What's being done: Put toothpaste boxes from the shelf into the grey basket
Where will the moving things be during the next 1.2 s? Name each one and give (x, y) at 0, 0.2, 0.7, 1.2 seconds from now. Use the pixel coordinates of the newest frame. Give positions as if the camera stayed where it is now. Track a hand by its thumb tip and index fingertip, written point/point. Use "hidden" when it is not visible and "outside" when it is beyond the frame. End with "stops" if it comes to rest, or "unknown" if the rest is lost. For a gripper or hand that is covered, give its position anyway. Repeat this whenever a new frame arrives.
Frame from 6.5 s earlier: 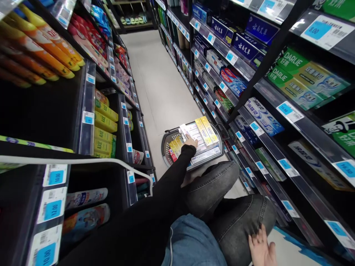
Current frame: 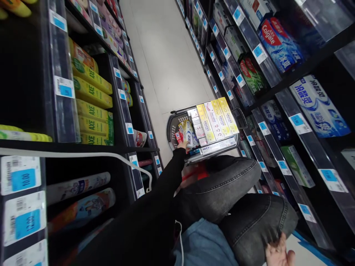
yellow and white toothpaste box: hidden (185, 136) (186, 129) (198, 125)

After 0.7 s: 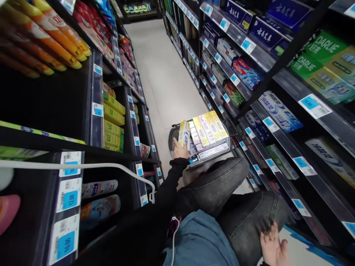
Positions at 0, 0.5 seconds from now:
yellow and white toothpaste box: (184, 136) (194, 132)
left hand: (184, 144)/(173, 139) (201, 145)/(193, 138)

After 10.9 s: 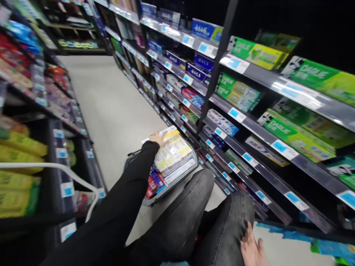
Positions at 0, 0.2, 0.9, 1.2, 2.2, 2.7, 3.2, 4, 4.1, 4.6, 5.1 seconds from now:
white and yellow toothpaste box with blue lettering: (166, 137) (166, 140) (163, 144) stops
white and gold toothpaste box with blue lettering: (268, 154) (268, 154) (265, 151) (261, 151) (264, 158) stops
green Darlie toothpaste box: (240, 88) (240, 88) (240, 88) (240, 88) (240, 88) (240, 88) (240, 88) (238, 90) (237, 92) (241, 98) (225, 180)
left hand: (171, 139)/(165, 133) (166, 138)/(164, 135) (175, 161)/(169, 150) (195, 247)/(197, 209) (184, 222)/(197, 203) (193, 232)/(199, 213) (243, 210)/(244, 199) (227, 190)/(225, 184) (227, 190)/(225, 184) (226, 187)/(224, 181) (188, 186)/(188, 165)
right hand: (260, 237)/(249, 225) (260, 234)/(248, 223) (268, 158)/(274, 159) (263, 154)/(269, 152) unknown

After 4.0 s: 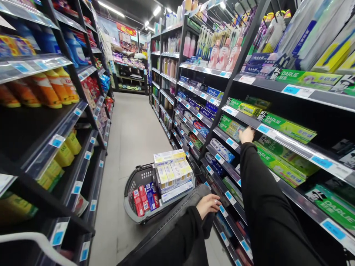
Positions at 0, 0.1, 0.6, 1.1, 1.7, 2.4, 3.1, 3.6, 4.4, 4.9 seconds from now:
green Darlie toothpaste box: (234, 126) (234, 127) (235, 130) (215, 181) (222, 193) (215, 219) (220, 200) (183, 172) (177, 164) (178, 162)
left hand: (220, 203)/(219, 200) (220, 204)/(219, 201) (219, 199)/(219, 197) (190, 172)/(192, 164) (197, 176)/(197, 172) (233, 232)/(231, 207) (209, 208)/(210, 195) (180, 176)/(171, 171) (171, 170)/(167, 164) (172, 171)/(168, 155)
right hand: (239, 131)/(247, 128) (239, 132)/(247, 129) (243, 134)/(248, 134) (239, 179)/(239, 176) (255, 196)/(253, 189) unknown

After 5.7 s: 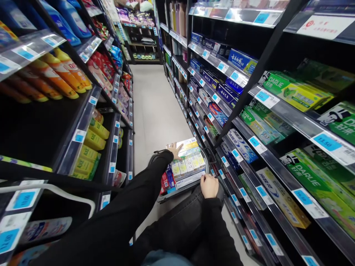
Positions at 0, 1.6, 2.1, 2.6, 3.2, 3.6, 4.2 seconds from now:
green Darlie toothpaste box: (188, 151) (167, 160) stops
green Darlie toothpaste box: (259, 126) (232, 154) (219, 198) (212, 192) (188, 170) (187, 164) (192, 159)
left hand: (182, 160)/(181, 144) (197, 174)/(193, 148) (221, 207)/(220, 180) (203, 223)/(215, 179) (177, 179)/(175, 173) (179, 170)/(176, 166) (189, 162)/(185, 146)
right hand: (204, 176)/(203, 178) (256, 160)/(253, 157) unknown

